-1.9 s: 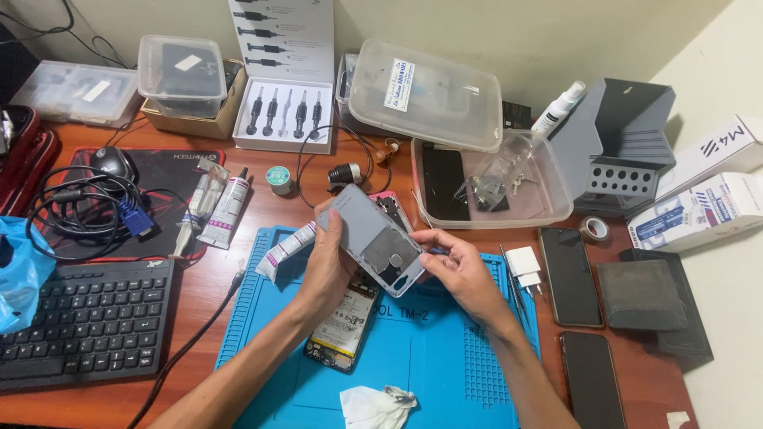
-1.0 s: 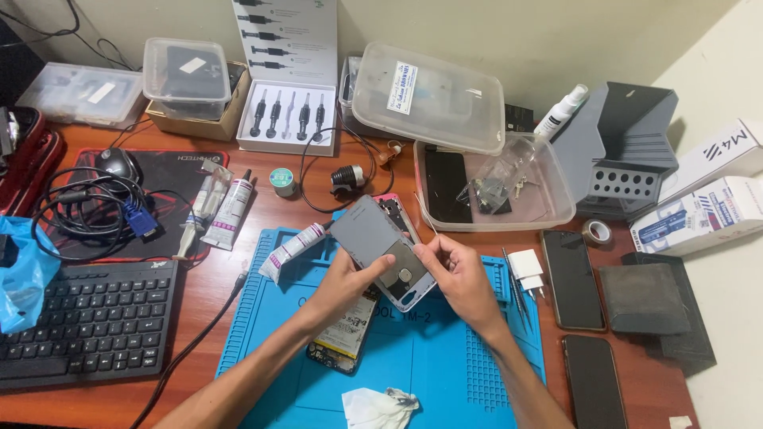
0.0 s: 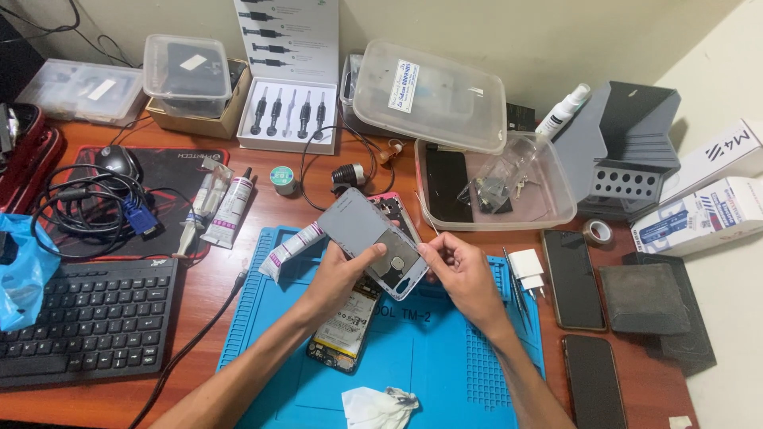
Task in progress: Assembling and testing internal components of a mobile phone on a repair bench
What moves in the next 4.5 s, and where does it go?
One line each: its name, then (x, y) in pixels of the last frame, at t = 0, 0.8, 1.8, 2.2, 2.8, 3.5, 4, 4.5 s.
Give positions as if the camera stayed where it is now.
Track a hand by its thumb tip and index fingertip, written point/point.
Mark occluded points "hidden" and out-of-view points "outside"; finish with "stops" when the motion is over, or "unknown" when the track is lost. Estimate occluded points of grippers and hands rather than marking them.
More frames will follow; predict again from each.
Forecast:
gray phone back cover: (373, 243) (373, 244) (374, 245) (391, 262) (408, 304) (408, 302) (401, 283) (351, 230)
left hand: (394, 245)/(386, 218) (394, 245)/(382, 215) (398, 240)/(377, 220) (401, 266)/(397, 241) (424, 309)/(421, 287) (421, 304)/(412, 304) (413, 287)/(399, 290) (369, 240)/(372, 211)
right hand: (419, 250)/(418, 259) (419, 252)/(414, 259) (418, 252)/(414, 246) (407, 252)/(427, 280) (438, 229)/(426, 258) (423, 241)/(421, 256) (433, 243)/(429, 233) (433, 271)/(458, 250)

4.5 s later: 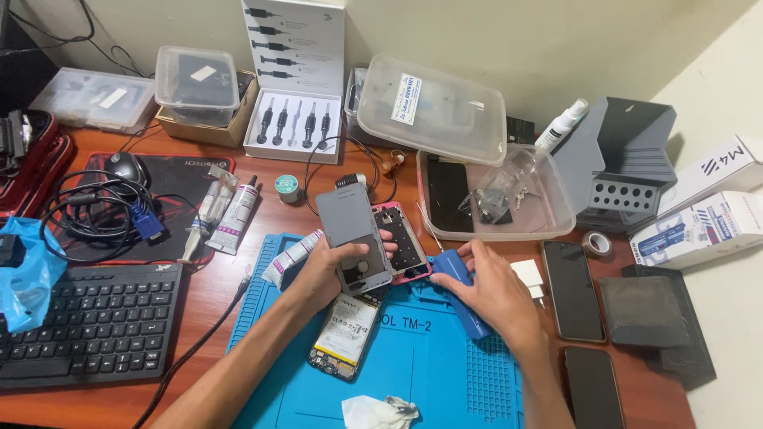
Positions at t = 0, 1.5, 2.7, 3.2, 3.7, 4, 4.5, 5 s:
blue rotary tool with metal shaft: (461, 293) (429, 287) stops
left hand: (372, 248)/(375, 219) (325, 206)/(377, 217) (323, 206)/(375, 219) (318, 202)/(371, 220) stops
right hand: (435, 279)/(459, 259) (409, 275)/(411, 269) (408, 278)/(409, 269) stops

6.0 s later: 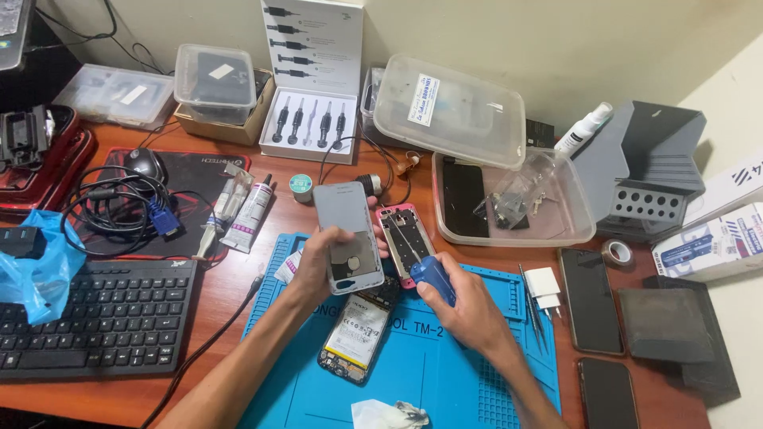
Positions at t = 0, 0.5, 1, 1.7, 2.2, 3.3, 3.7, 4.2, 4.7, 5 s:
gray phone back cover: (348, 237) (345, 221) (346, 220) (336, 209) (335, 208) (344, 211) (346, 213) stops
left hand: (351, 233)/(374, 206) (355, 216)/(357, 193) (357, 214)/(362, 189) (338, 201)/(349, 198) (361, 217)/(362, 215) (373, 223)/(378, 214) (374, 224)/(377, 211) (361, 226)/(368, 221) (359, 229)/(370, 224) (366, 228)/(375, 221)

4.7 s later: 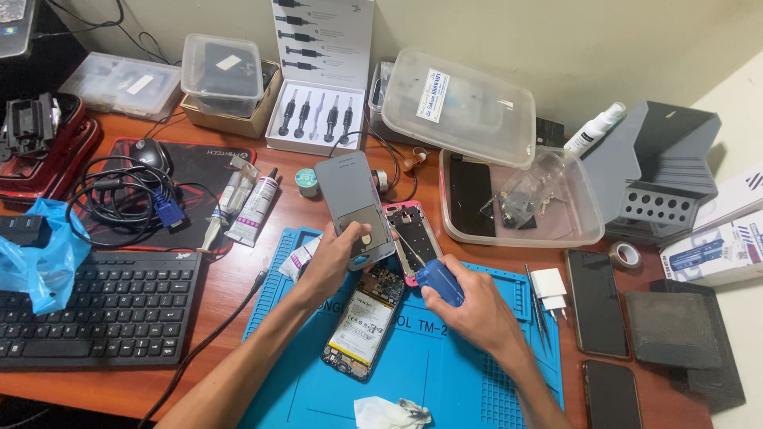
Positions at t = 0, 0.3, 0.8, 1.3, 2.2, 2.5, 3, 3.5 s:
gray phone back cover: (354, 210) (356, 210) (355, 211) (361, 214) (335, 197) (333, 196) (337, 197) (340, 198)
left hand: (366, 226)/(376, 221) (373, 225)/(381, 217) (375, 225)/(379, 220) (378, 225)/(377, 223) (360, 210)/(349, 193) (357, 213)/(345, 195) (364, 213)/(349, 194) (362, 215)/(350, 207)

